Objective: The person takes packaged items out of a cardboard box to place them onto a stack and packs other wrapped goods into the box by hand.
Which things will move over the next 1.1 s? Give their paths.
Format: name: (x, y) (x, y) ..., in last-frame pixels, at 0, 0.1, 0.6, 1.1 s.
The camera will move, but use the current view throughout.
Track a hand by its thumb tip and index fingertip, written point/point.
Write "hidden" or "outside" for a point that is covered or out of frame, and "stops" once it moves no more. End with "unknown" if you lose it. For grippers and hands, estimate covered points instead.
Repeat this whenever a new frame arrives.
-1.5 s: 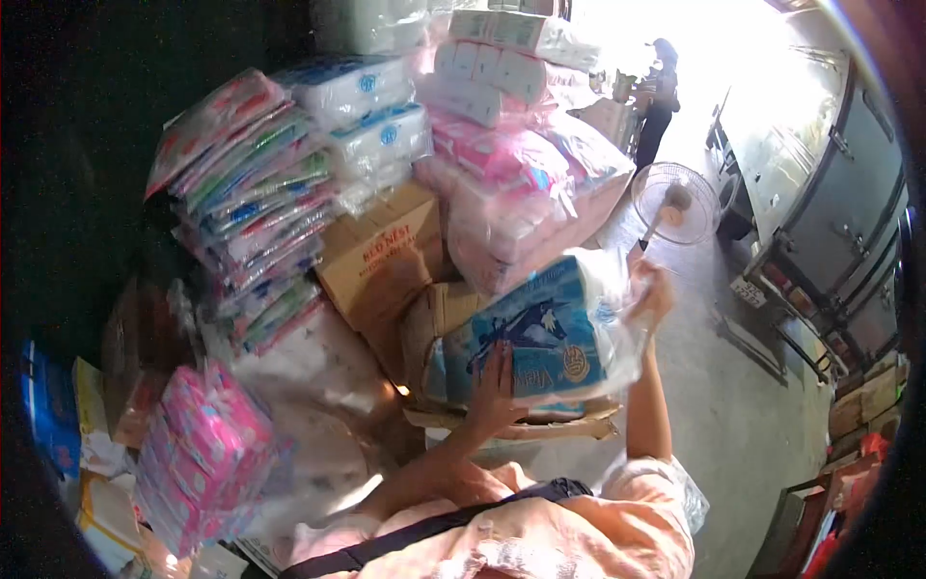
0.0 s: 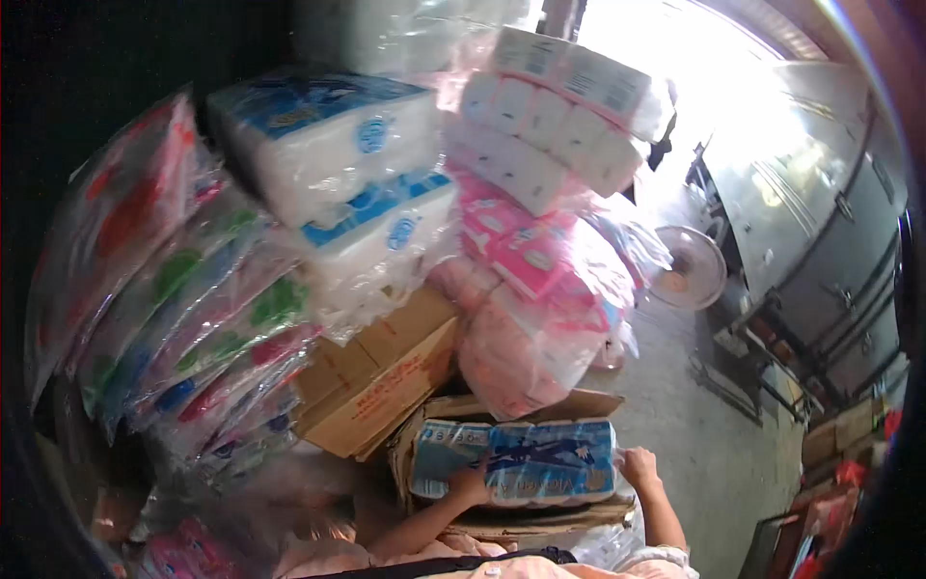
left hand: (493, 493)/(488, 454) (493, 493)/(488, 453) (486, 486)/(486, 455) (481, 502)/(478, 474)
right hand: (617, 460)/(620, 461) (612, 470)/(616, 465) (546, 451)/(572, 431) (708, 351)/(709, 329)

